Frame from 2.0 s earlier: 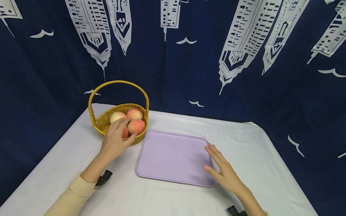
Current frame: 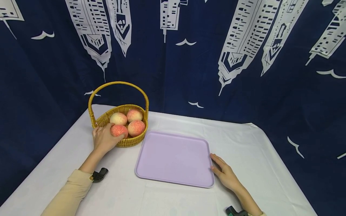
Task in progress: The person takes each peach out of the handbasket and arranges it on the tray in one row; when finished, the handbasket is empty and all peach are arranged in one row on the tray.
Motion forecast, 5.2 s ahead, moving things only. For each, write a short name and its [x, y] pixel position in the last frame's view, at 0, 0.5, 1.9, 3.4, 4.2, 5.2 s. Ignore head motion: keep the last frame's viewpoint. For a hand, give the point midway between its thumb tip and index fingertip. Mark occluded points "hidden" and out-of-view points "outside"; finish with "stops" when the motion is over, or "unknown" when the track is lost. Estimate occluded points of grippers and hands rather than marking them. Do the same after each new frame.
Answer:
pink and yellow peach: [119, 131] [118, 129] [184, 145] [200, 154] [204, 158] [204, 157]
left hand: [122, 129] [122, 127] [190, 141] [203, 153] [206, 154] [142, 119]

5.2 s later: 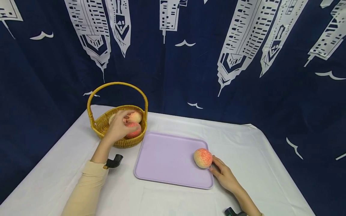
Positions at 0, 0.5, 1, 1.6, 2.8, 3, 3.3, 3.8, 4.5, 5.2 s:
pink and yellow peach: [133, 130] [132, 130] [132, 129] [133, 129] [153, 132] [161, 138] [172, 145] [183, 150] [185, 154] [186, 154]
left hand: [141, 120] [135, 125] [136, 127] [136, 127] [158, 131] [166, 137] [178, 145] [189, 150] stops

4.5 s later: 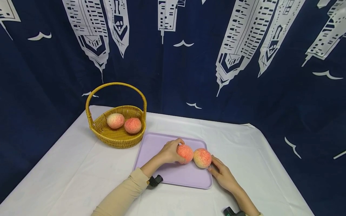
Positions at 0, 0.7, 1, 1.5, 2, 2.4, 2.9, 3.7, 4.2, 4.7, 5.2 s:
pink and yellow peach: [132, 125] [132, 125] [132, 125] [132, 125] [133, 124] [133, 124] [133, 125] [132, 125] [130, 121] [134, 119] [149, 131]
left hand: [190, 153] [189, 152] [186, 145] [153, 127] [138, 123] [139, 124] [139, 124] [137, 123] [135, 119] [140, 117] [155, 131]

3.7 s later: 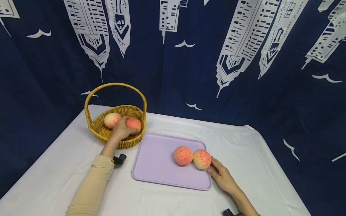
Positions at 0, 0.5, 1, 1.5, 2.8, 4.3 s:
pink and yellow peach: [133, 125] [131, 122] [135, 120] [150, 132] [163, 152] [165, 153]
left hand: [137, 123] [135, 120] [140, 117] [155, 131] [169, 151] [154, 128]

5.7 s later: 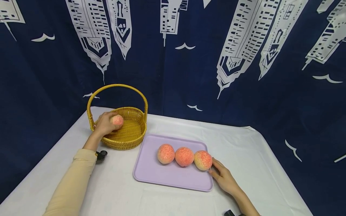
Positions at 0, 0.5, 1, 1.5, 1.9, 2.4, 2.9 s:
pale yellow and pink peach: [116, 122] [117, 122] [117, 122] [118, 119] [130, 122] [142, 139] [147, 149]
left hand: [122, 119] [121, 120] [121, 121] [122, 118] [133, 121] [144, 138] [151, 148]

